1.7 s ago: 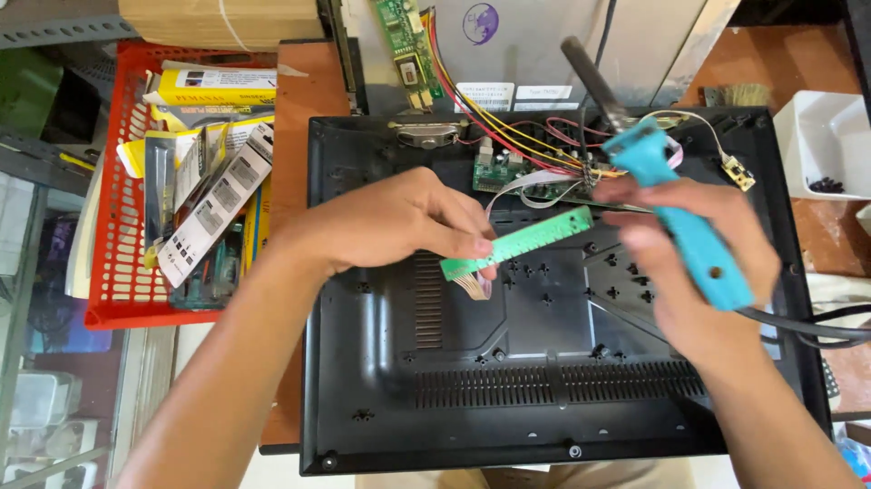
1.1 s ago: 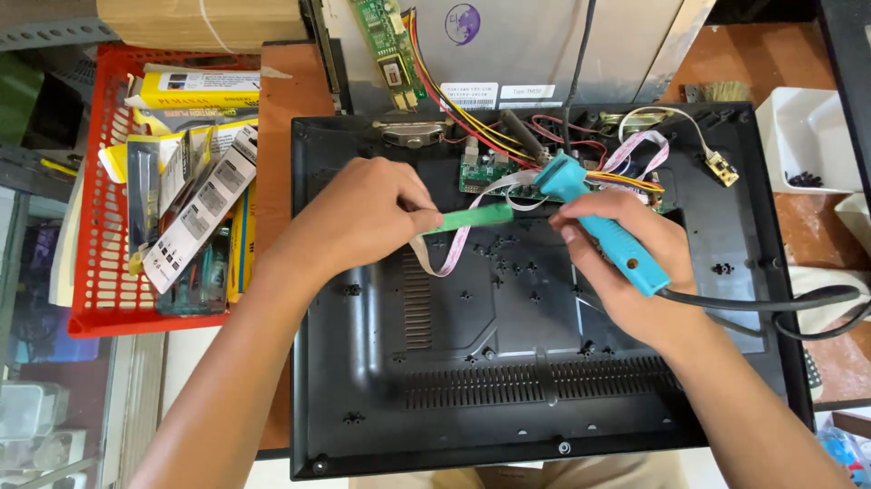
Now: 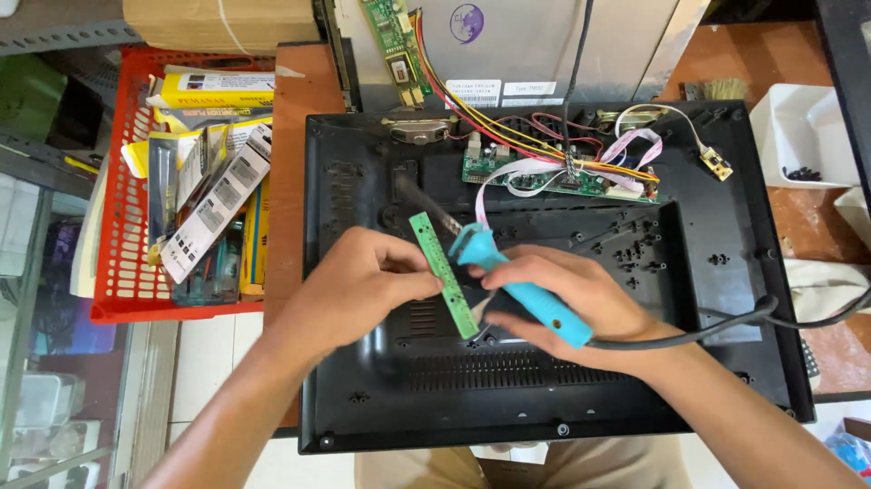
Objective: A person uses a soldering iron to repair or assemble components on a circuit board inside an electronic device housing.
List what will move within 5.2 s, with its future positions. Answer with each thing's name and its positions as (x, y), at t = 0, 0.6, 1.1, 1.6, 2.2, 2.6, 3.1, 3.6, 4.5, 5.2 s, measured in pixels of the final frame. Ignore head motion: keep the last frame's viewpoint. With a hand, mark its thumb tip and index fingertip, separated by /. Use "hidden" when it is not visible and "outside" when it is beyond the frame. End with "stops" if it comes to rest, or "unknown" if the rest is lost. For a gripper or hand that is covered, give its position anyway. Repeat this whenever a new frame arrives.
turquoise soldering iron: (501, 269) (548, 266) (646, 294) (618, 354) (595, 381) (593, 384) (582, 386) (584, 392) (589, 394) (590, 396)
narrow green circuit board with ribbon cable: (444, 276) (499, 314) (497, 330) (493, 330) (485, 327) (488, 328) (493, 329) stops
thin metal tweezers: hidden (477, 337) (456, 312) (433, 287) (416, 292) (417, 296) hidden hidden hidden hidden
left hand: (442, 281)/(432, 304) (460, 329)/(456, 356) (449, 295)/(473, 295) (457, 301)/(468, 304) (438, 301)/(448, 310) (432, 299)/(447, 310) (430, 300)/(447, 313) (430, 312)/(445, 321) (436, 309)/(450, 317) (437, 315)/(451, 324)
right hand: (490, 326)/(487, 286) (564, 295)/(537, 283) (645, 313)/(633, 279) (612, 371)/(606, 338) (606, 394)/(598, 363) (604, 398)/(598, 364) (590, 401)/(583, 368) (594, 402)/(585, 372) stops

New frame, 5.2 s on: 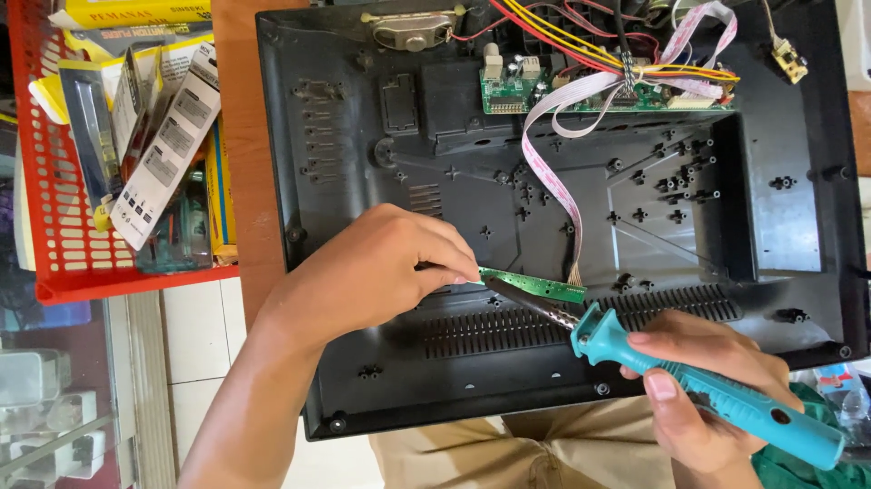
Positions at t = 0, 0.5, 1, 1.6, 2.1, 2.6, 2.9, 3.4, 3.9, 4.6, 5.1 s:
turquoise soldering iron: (645, 357) (649, 358) (648, 357) (649, 357) (651, 360) (658, 365) (675, 367) (665, 360) stops
left hand: (454, 273)/(472, 281) (451, 270)/(468, 281) (463, 270)/(476, 278) (465, 273)/(474, 280) (462, 276)/(477, 285) (464, 277)/(478, 287) (487, 262)/(505, 270) (490, 259)/(499, 279) (469, 256)/(497, 261) (465, 268)/(481, 273) (469, 269)/(484, 276)
right hand: (655, 364)/(641, 334) (655, 365)/(640, 334) (660, 365)/(644, 335) (660, 367)/(643, 335) (660, 366)/(645, 336) (666, 367)/(648, 339) (690, 368)/(667, 341) (680, 362)/(662, 334) stops

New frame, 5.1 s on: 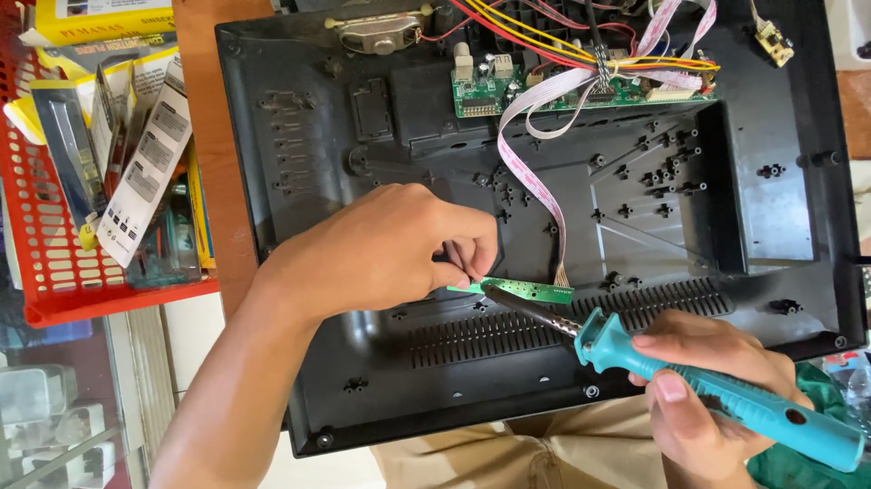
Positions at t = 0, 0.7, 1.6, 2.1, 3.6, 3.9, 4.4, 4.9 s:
turquoise soldering iron: (653, 365) (654, 367) (668, 369) (667, 367) (674, 373) stops
thin metal tweezers: (456, 258) (460, 260) (467, 263) (470, 268) (475, 273) stops
left hand: (450, 276)/(463, 282) (440, 268)/(462, 279) (454, 274)/(470, 281) (464, 273)/(476, 282) (469, 278)/(478, 286) stops
right hand: (664, 366)/(644, 338) (665, 364)/(644, 340) (674, 364)/(654, 341) (676, 366)/(657, 340) (682, 370)/(662, 348) stops

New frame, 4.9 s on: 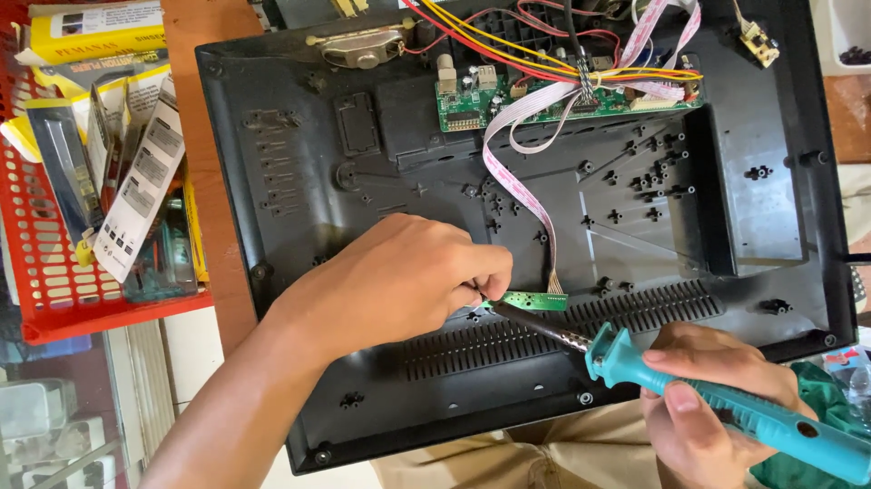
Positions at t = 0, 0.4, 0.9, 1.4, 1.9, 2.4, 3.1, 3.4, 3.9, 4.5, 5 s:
turquoise soldering iron: (663, 380) (675, 380) (672, 381) (675, 381) (690, 342) (698, 378) (695, 383) stops
thin metal tweezers: (474, 287) (484, 287) (486, 289) (484, 290) (468, 260) (504, 265) (495, 265) stops
left hand: (464, 289)/(476, 298) (472, 284)/(485, 296) (476, 287)/(487, 296) (469, 290)/(485, 300) (474, 283)/(484, 285) (494, 288)/(513, 289) (496, 296)/(504, 290) (490, 287)/(502, 284) (488, 288)/(501, 285) (489, 288)/(501, 286) (493, 297)/(501, 292)
right hand: (673, 376)/(652, 355) (683, 375)/(669, 357) (678, 375)/(655, 355) (679, 372)/(662, 358) (734, 356)/(711, 331) (708, 377)/(687, 347) (705, 383)/(681, 355) (706, 386)/(679, 357) (707, 387)/(681, 360) (711, 392)/(685, 359) (705, 387)/(678, 356)

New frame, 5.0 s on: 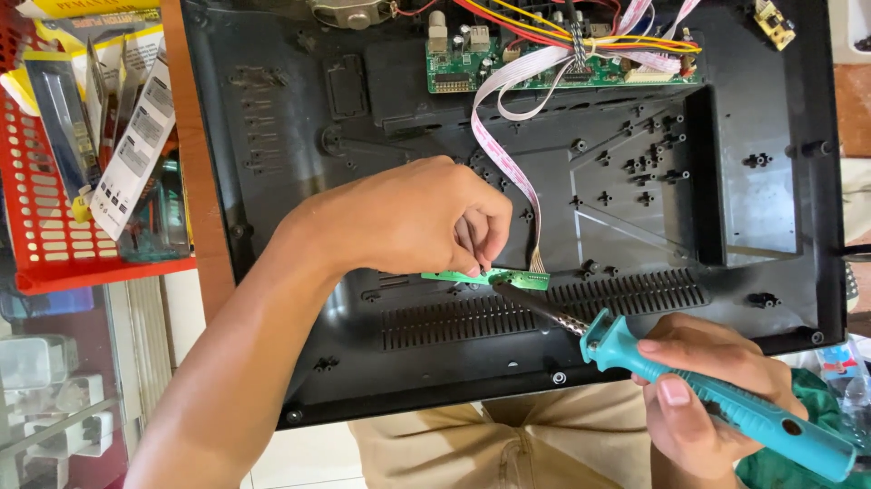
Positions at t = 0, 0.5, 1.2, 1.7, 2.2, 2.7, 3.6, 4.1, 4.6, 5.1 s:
turquoise soldering iron: (659, 369) (668, 373) (661, 370) (661, 370) (671, 374) (667, 371) (667, 374) stops
thin metal tweezers: (470, 242) (475, 238) (477, 241) (478, 248) (480, 241) (483, 242) (482, 247) (492, 248) stops
left hand: (467, 272)/(474, 267) (478, 270)/(483, 262) (474, 268)/(481, 264) (476, 276)/(486, 271) (482, 273)/(489, 268) (482, 270)/(490, 266) (480, 274)/(488, 275) (490, 270)/(499, 272) stops
right hand: (670, 373)/(648, 342) (681, 377)/(658, 350) (675, 374)/(652, 345) (672, 374)/(650, 347) (682, 373)/(662, 349) (680, 372)/(657, 346) (681, 377)/(661, 349) (687, 372)/(662, 354) stops

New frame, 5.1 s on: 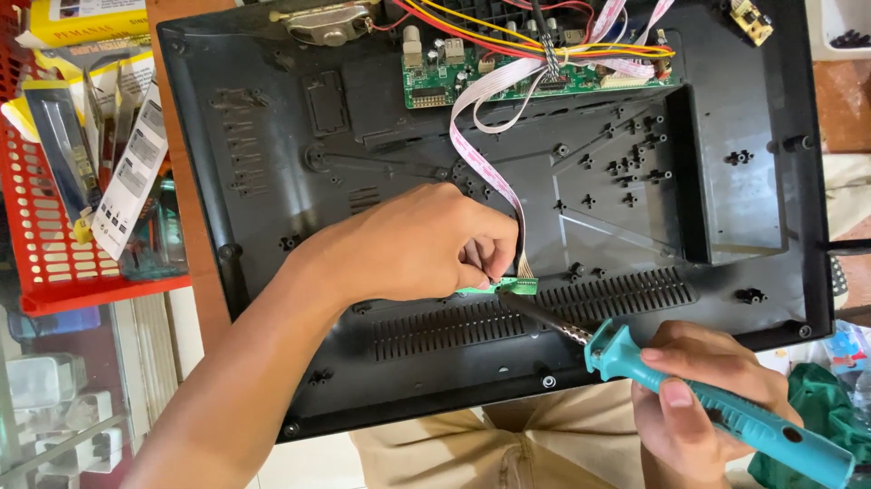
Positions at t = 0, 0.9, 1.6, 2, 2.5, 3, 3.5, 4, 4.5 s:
turquoise soldering iron: (659, 379) (666, 382) (678, 391) (669, 390) (669, 393) (676, 399) (670, 402) stops
narrow green circuit board with ribbon cable: (479, 285) (482, 287) (482, 289) (484, 288) (486, 290) (498, 289) (501, 291) stops
thin metal tweezers: (478, 258) (486, 259) (485, 259) (488, 260) (491, 263) (500, 265) (501, 269) stops
left hand: (475, 281)/(484, 285) (484, 277)/(492, 283) (486, 278)/(490, 283) (490, 279)/(492, 281) (493, 283)/(498, 288) (503, 286)/(504, 285) (500, 279)/(504, 287) (499, 274)/(506, 286) (508, 280)/(513, 285)
right hand: (671, 369)/(647, 353) (678, 376)/(653, 360) (689, 380)/(670, 364) (678, 373)/(660, 370) (679, 380)/(664, 372) (695, 395)/(670, 377) stops

